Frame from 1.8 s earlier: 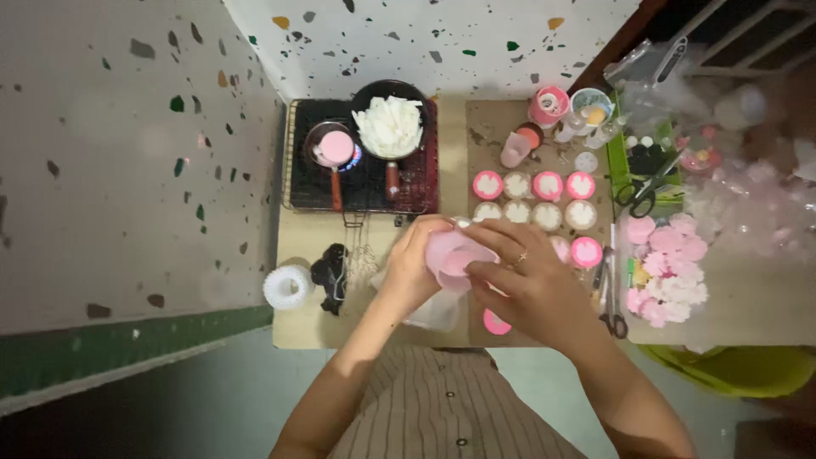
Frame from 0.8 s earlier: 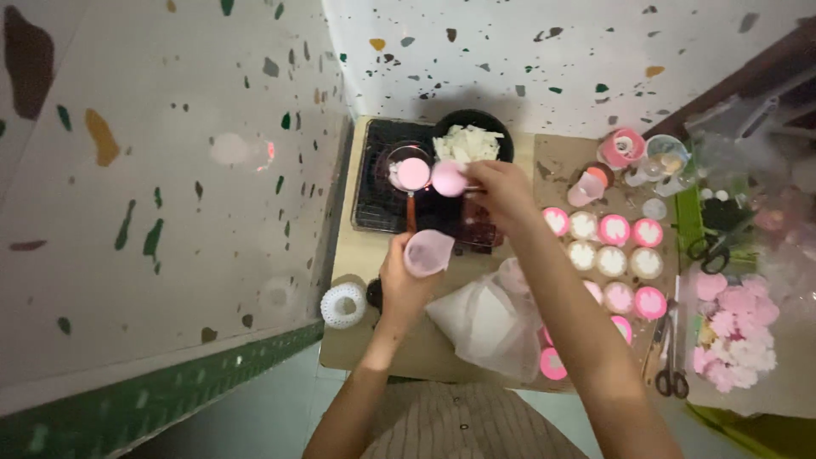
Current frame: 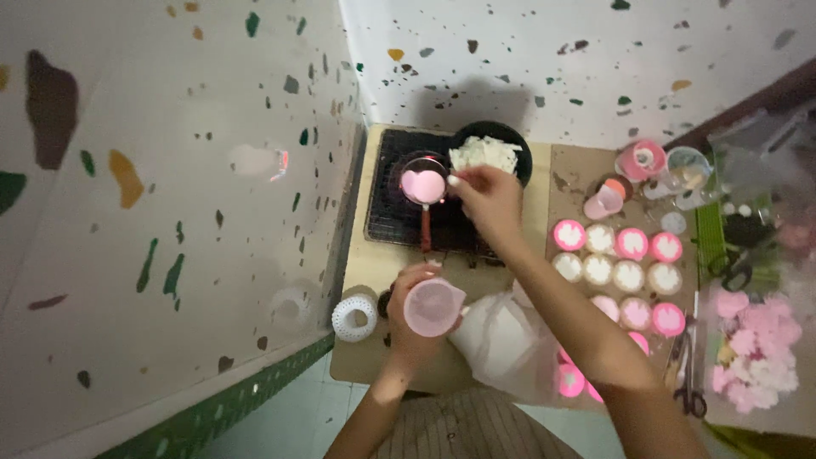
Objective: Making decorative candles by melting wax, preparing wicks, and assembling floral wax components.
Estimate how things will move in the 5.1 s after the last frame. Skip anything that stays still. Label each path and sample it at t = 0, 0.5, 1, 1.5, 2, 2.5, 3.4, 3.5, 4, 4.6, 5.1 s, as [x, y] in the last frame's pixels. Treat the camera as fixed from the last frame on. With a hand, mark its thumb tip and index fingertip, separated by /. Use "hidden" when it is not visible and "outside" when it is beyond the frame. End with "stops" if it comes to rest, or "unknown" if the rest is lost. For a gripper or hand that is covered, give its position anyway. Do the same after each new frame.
translucent pink measuring cup: [433, 307] [571, 291] [531, 286] [537, 280] [593, 278] [635, 226] [598, 188] [598, 188] [598, 188] [589, 181] [602, 361]
clear plastic bag of white wax: [497, 340] [497, 340] [497, 340] [497, 340] [497, 340] [497, 340] [501, 336] [499, 326] [516, 341] [548, 336] [513, 350]
left hand: [465, 309]/[428, 274] [570, 338]/[543, 267] [449, 316]/[444, 296] [445, 312]/[442, 298] [441, 305]/[445, 296] [503, 296]/[504, 282] [487, 348]/[488, 317] [478, 351]/[490, 318] [480, 358]/[491, 316] [512, 320]/[515, 291] [607, 391]/[599, 332]
right hand: [456, 182]/[456, 180] [599, 300]/[579, 279] [536, 288]/[546, 279] [538, 293]/[552, 270] [601, 302]/[614, 272] [634, 258]/[660, 203] [562, 285]/[561, 271] [504, 352]/[497, 332] [602, 237]/[597, 234] [582, 194]/[582, 193] [616, 362]/[590, 314]

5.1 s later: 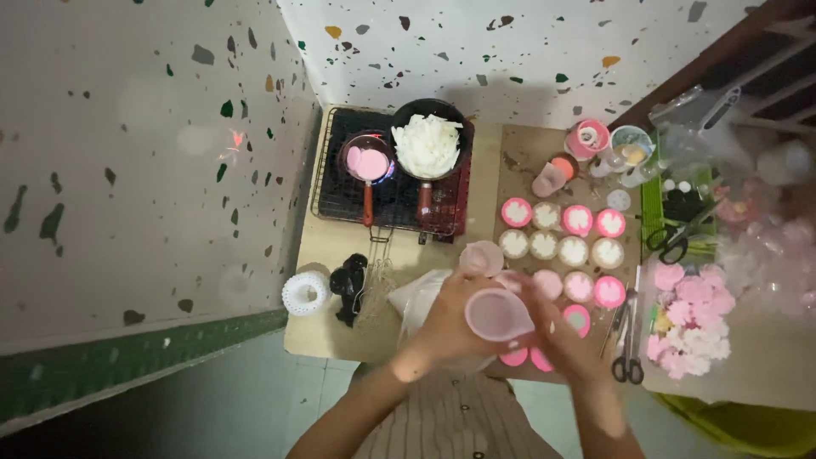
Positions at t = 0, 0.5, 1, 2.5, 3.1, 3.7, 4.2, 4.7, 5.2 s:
translucent pink measuring cup: [497, 316] [440, 341] hidden [464, 320] [472, 292] [449, 123] [435, 96] [476, 186] [476, 226]
clear plastic bag of white wax: [427, 312] [430, 330] [432, 307] [445, 326] [455, 329] [450, 319] [447, 318] [450, 321] [433, 323]
left hand: [512, 349]/[508, 293] [446, 370]/[435, 294] [429, 317]/[426, 312] [440, 276]/[435, 270] [435, 288]/[432, 274] [430, 301]/[427, 289] [429, 303]/[418, 288] [433, 321]/[440, 285] [438, 325]/[454, 277]
right hand: [528, 323]/[513, 281] [443, 342]/[438, 305] [449, 312]/[460, 273] [461, 330]/[453, 312] [484, 283]/[466, 271] [447, 147]/[451, 108] [444, 119]/[427, 93] [502, 171]/[479, 171] [431, 327]/[437, 299]

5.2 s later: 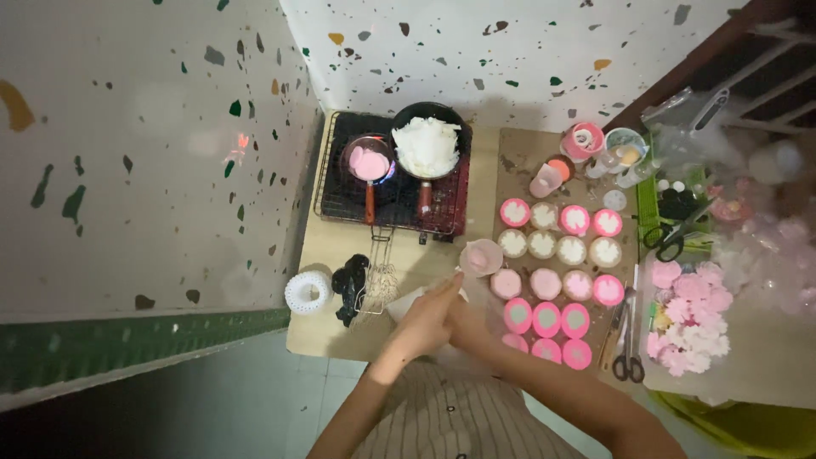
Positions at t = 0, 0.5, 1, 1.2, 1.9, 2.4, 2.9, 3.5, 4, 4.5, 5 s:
translucent pink measuring cup: [481, 223] [482, 260] [484, 305] [499, 235] [439, 126] [425, 108] [438, 104] [441, 110] [446, 121] [438, 119] [439, 120]
clear plastic bag of white wax: [440, 319] [456, 316] [459, 314] [460, 314] [450, 302] stops
left hand: [444, 322]/[459, 273] [433, 309]/[447, 258] [425, 312]/[454, 269] [432, 318]/[461, 272] [430, 319]/[452, 270] [428, 320]/[450, 271] [433, 323]/[452, 273] [435, 325]/[457, 281] stops
right hand: [437, 327]/[441, 299] [452, 328]/[445, 322] [497, 309]/[467, 285] [509, 244]/[491, 214] [435, 146]/[439, 103] [422, 130]/[424, 82] [439, 126]/[434, 80] [437, 123]/[439, 81] [460, 120]/[458, 96] [444, 106]/[449, 102] [435, 120]/[442, 102]

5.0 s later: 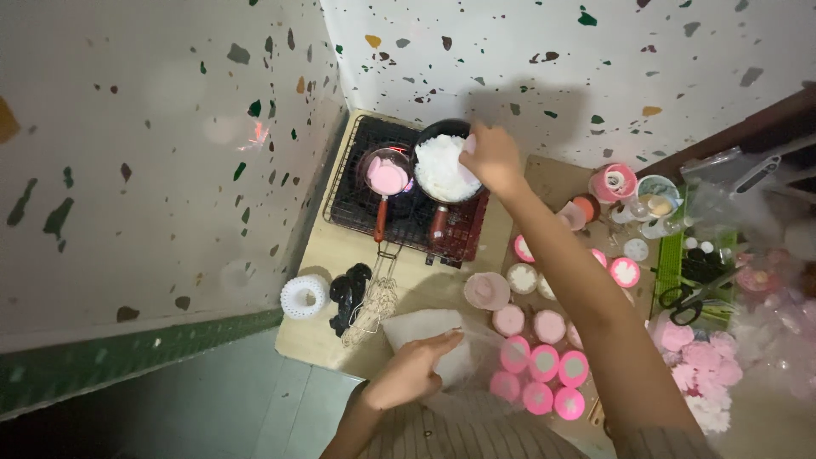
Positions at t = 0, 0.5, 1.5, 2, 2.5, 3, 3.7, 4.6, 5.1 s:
translucent pink measuring cup: [469, 150] [456, 146] [468, 152] [523, 158] [565, 164] [554, 178] stops
clear plastic bag of white wax: [446, 354] [446, 356] [449, 354] [463, 352] [462, 342] [461, 340] [444, 345] [435, 350] [446, 354]
left hand: [429, 377]/[458, 333] [428, 378]/[455, 331] [427, 372]/[453, 326] [429, 366]/[462, 323] [431, 366]/[459, 323] [433, 359]/[460, 309] [443, 381]/[472, 326] [428, 371]/[455, 321] [424, 371]/[445, 313]
right hand: [465, 151]/[476, 132] [452, 152]/[456, 128] [465, 161]/[469, 140] [535, 176]/[542, 145] [560, 175]/[581, 151] [500, 328]/[492, 321] [415, 362]/[413, 346] [449, 361]/[451, 361] [465, 209]/[482, 219]

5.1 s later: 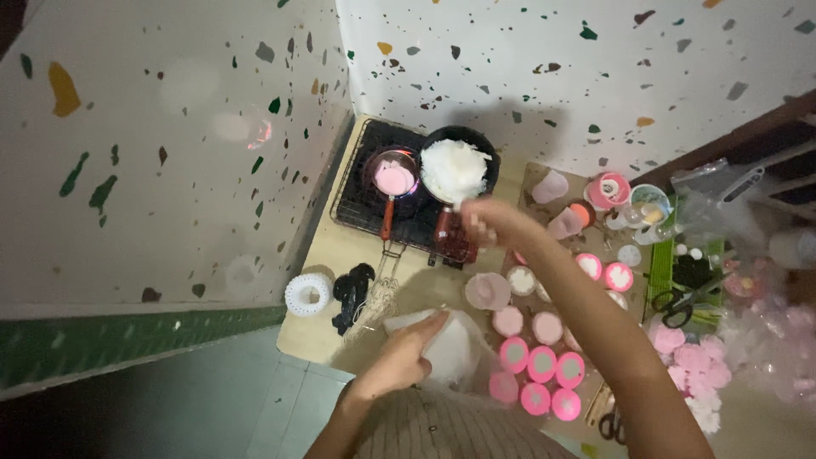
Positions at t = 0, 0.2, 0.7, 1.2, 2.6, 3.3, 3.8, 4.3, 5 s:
clear plastic bag of white wax: [446, 349] [447, 350] [444, 343] [445, 349] [428, 337] [443, 344] [434, 332] [429, 331] [449, 358]
left hand: [424, 366]/[445, 309] [426, 369]/[447, 317] [430, 371]/[448, 316] [426, 370]/[447, 318] [447, 374]/[471, 321] [426, 355]/[447, 304] [428, 364]/[444, 308] [433, 369]/[446, 315] [425, 366]/[462, 332]
right hand: [465, 211]/[481, 221] [473, 141]/[468, 156] [459, 147]/[454, 142] [450, 157]/[446, 149] [418, 363]/[417, 356] [453, 203]/[461, 213] [410, 119]/[400, 138] [467, 125]/[457, 145] [463, 374]/[470, 372]

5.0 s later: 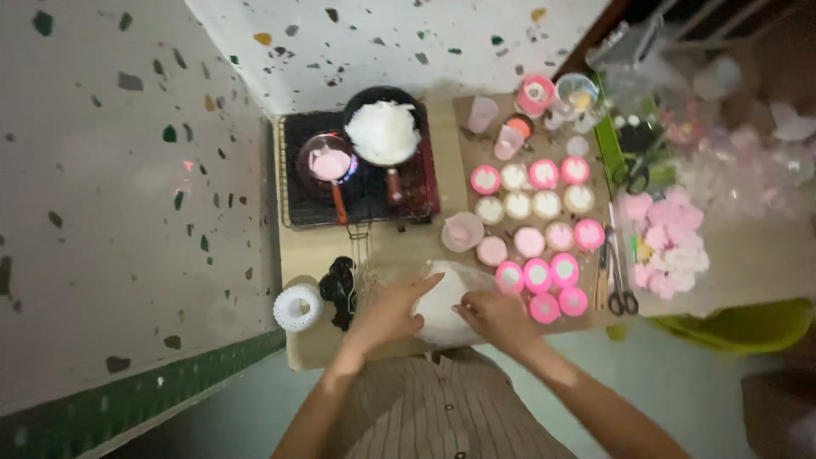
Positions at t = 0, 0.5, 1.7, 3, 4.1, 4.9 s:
left hand: [418, 320]/[439, 275] [394, 318]/[378, 312] [392, 320]/[390, 323] [431, 296]/[427, 294] [427, 291]/[427, 289] [435, 289]/[436, 287]
right hand: [460, 313]/[467, 308] [512, 320]/[509, 306] [497, 317]/[490, 308] [435, 310]/[430, 290] [445, 289]/[442, 287] [449, 318]/[445, 300]

